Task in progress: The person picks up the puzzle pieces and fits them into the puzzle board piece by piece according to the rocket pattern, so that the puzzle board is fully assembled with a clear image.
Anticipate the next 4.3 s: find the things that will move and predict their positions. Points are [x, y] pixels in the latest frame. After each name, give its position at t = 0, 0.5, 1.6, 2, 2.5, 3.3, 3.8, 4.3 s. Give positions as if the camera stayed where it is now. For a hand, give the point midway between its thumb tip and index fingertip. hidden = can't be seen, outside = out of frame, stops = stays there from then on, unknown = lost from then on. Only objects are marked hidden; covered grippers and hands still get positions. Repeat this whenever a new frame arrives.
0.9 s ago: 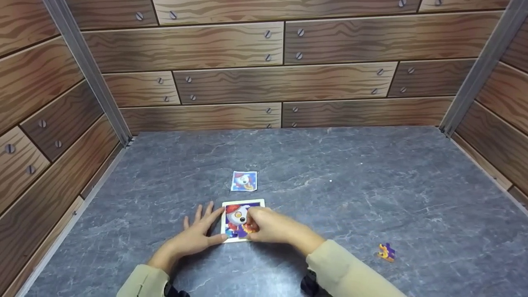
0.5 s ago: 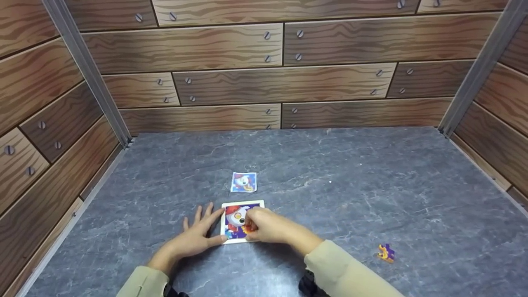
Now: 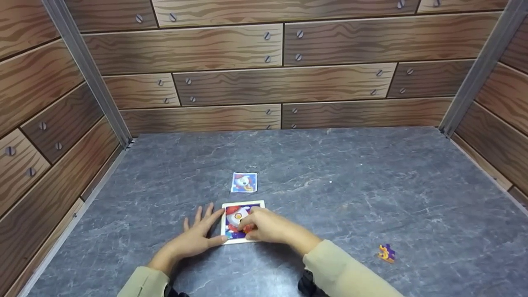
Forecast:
purple and orange corner puzzle piece: [386, 253] [386, 253] [386, 253] [386, 253] [386, 253] [385, 252] [375, 246] [351, 237]
right hand: [251, 236] [264, 229] [340, 227] [374, 234] [395, 255] [391, 257] [383, 251] [360, 242]

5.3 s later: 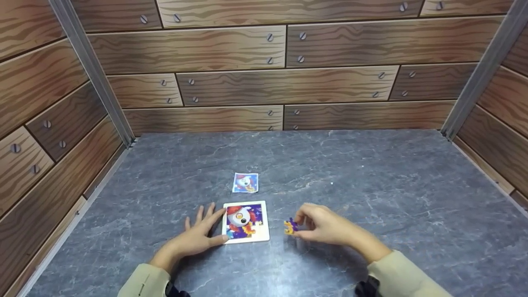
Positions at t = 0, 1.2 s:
purple and orange corner puzzle piece: [291, 227] [257, 230]
right hand: [302, 231] [267, 230]

